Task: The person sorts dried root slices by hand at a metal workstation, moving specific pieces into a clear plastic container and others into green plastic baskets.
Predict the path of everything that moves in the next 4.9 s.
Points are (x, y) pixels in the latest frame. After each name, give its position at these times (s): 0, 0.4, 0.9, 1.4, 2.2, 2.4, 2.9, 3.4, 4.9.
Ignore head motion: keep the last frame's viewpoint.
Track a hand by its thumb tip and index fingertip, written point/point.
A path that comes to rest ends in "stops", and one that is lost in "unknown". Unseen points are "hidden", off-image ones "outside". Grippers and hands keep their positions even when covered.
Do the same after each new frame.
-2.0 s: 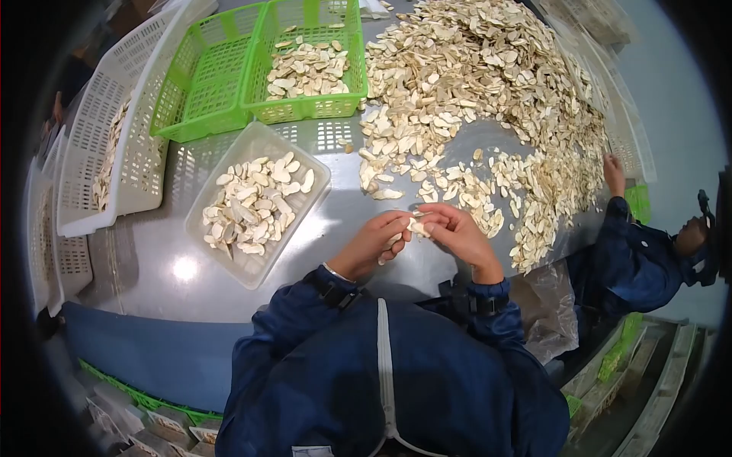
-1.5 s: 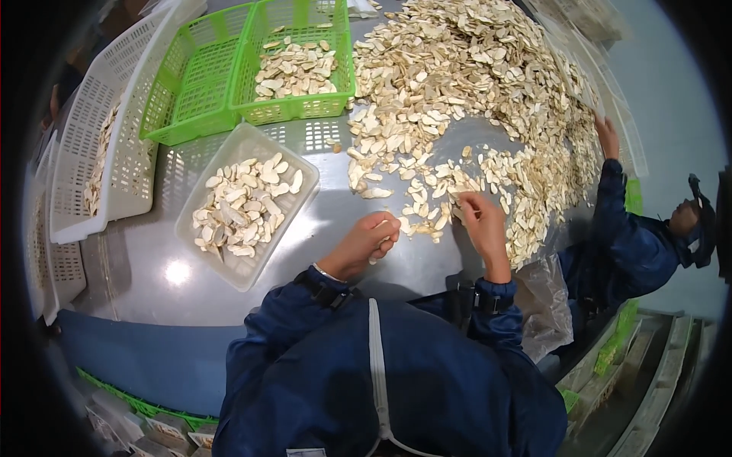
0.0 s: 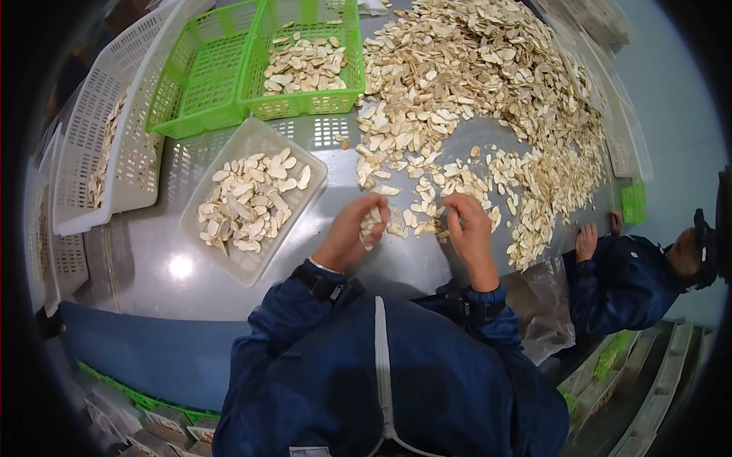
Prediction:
left hand: (375, 197)/(386, 206) (364, 190)/(376, 197) (363, 191)/(373, 198) (375, 195)/(382, 205) (381, 203)/(387, 211) stops
right hand: (455, 209)/(449, 201) (399, 234)/(400, 212) (414, 201)/(413, 189) (480, 167)/(483, 151) (447, 160)/(446, 153) (463, 152)/(462, 147) (429, 162)/(437, 166) (437, 106)/(434, 84) (432, 156)/(428, 149)

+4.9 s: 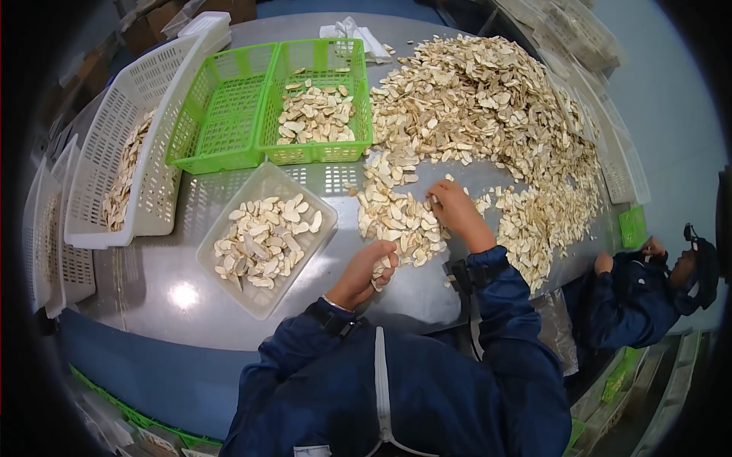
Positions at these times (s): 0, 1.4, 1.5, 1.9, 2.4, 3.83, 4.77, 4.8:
handful of dried root slices: (380, 270) (384, 278) (386, 278) (385, 277) (387, 280) (399, 278) stops
left hand: (387, 247)/(395, 251) (393, 248)/(391, 264) (395, 250)/(392, 265) (394, 249)/(391, 264) (399, 256)/(394, 265) (407, 257)/(419, 259) (407, 259)/(418, 268) (407, 259)/(419, 267)
right hand: (434, 201)/(430, 194) (407, 266)/(404, 257) (406, 267)/(405, 257) (408, 268)/(406, 257) (416, 265)/(416, 248) (438, 232)/(436, 227) (439, 224)/(442, 218) (441, 223)/(443, 218)

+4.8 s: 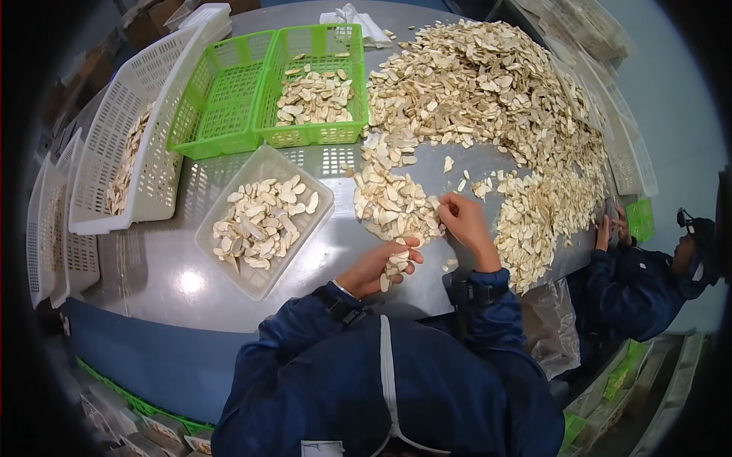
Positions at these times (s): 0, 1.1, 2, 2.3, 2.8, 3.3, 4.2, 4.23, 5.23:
left hand: (403, 243)/(416, 250) (405, 244)/(414, 247) (401, 235)/(415, 241) (404, 240)/(411, 251) (406, 244)/(411, 254) (406, 245)/(413, 256) (405, 246)/(411, 256) (406, 246)/(412, 257) (418, 236)/(424, 247)
right hand: (440, 207)/(442, 201) (430, 202)/(430, 198) (417, 203)/(412, 196) (425, 193)/(424, 192) (430, 208)/(432, 202) (440, 212)/(437, 209) (449, 221)/(449, 210) (451, 219)/(452, 209) (457, 213)/(458, 206)

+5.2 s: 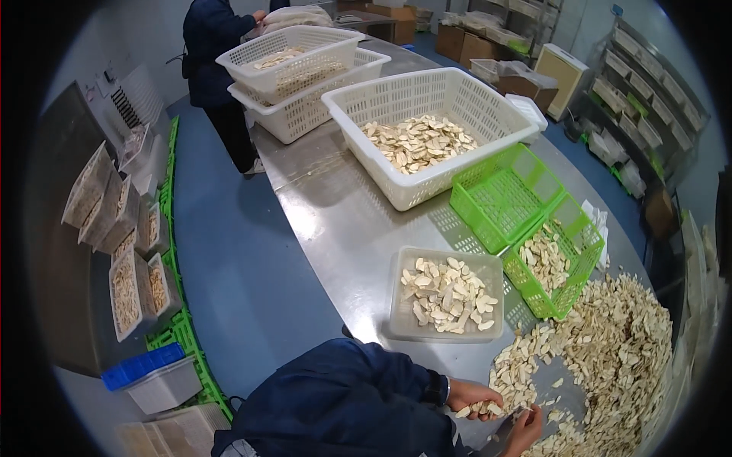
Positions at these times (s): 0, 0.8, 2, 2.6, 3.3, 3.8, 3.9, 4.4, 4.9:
handful of dried root slices: (482, 409) (479, 393) (473, 294) (474, 303) (400, 301) (400, 304) (416, 306) stops
left hand: (503, 404)/(497, 413) (502, 385)/(497, 397) (478, 267)/(487, 276) (481, 277)/(483, 285) (416, 281)/(417, 290) (413, 284)/(414, 290) (425, 285)/(430, 294) stops
right hand: (527, 414)/(531, 411) (520, 413)/(528, 408) (510, 424)/(516, 419) (531, 408)/(540, 395) (627, 253)/(646, 223) (689, 289)/(702, 272) (692, 301)/(703, 284) (682, 286)/(692, 263) (473, 219)/(462, 168)

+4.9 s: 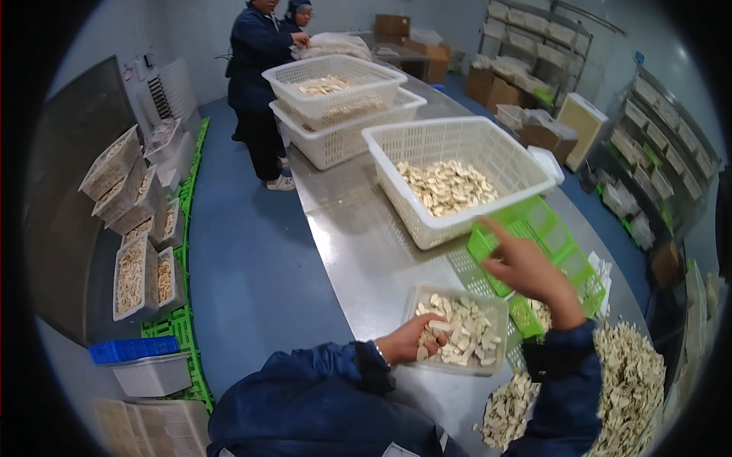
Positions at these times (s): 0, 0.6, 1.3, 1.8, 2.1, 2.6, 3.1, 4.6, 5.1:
handful of dried root slices: (432, 337) (414, 338) (441, 363) (448, 369) (446, 370) (445, 369) (444, 368) (453, 381) (452, 378)
left hand: (440, 318)/(446, 327) (423, 317)/(431, 324) (455, 347)/(458, 356) (463, 355)/(463, 364) (461, 355)/(460, 364) (460, 354)/(460, 363) (460, 354)/(460, 362) (467, 366)/(468, 372) (466, 363)/(467, 370)
right hand: (492, 265)/(489, 220) (425, 311)/(418, 280) (456, 429)/(460, 414) (459, 429)/(466, 417) (462, 426)/(467, 415) (463, 425)/(467, 414) (464, 425)/(467, 414) (458, 422)/(466, 411) (459, 420)/(467, 409)

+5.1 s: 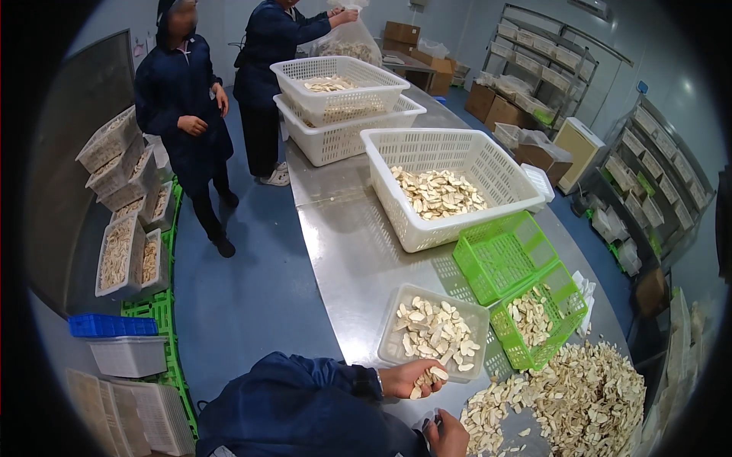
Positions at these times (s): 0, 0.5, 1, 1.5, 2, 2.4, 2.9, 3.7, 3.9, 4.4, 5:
handful of dried root slices: (427, 380) (427, 376) (427, 377) (428, 376) (422, 370) (398, 368) (404, 376) (409, 376) (410, 372) (403, 373) (402, 373)
left hand: (441, 366)/(442, 373) (441, 362)/(442, 369) (441, 364)/(443, 370) (443, 361)/(444, 367) (437, 355)/(435, 361) (411, 350)/(413, 356) (418, 359)/(419, 366) (423, 359)/(422, 367) (424, 355)/(424, 365) (417, 355)/(419, 364) (415, 354)/(418, 363)

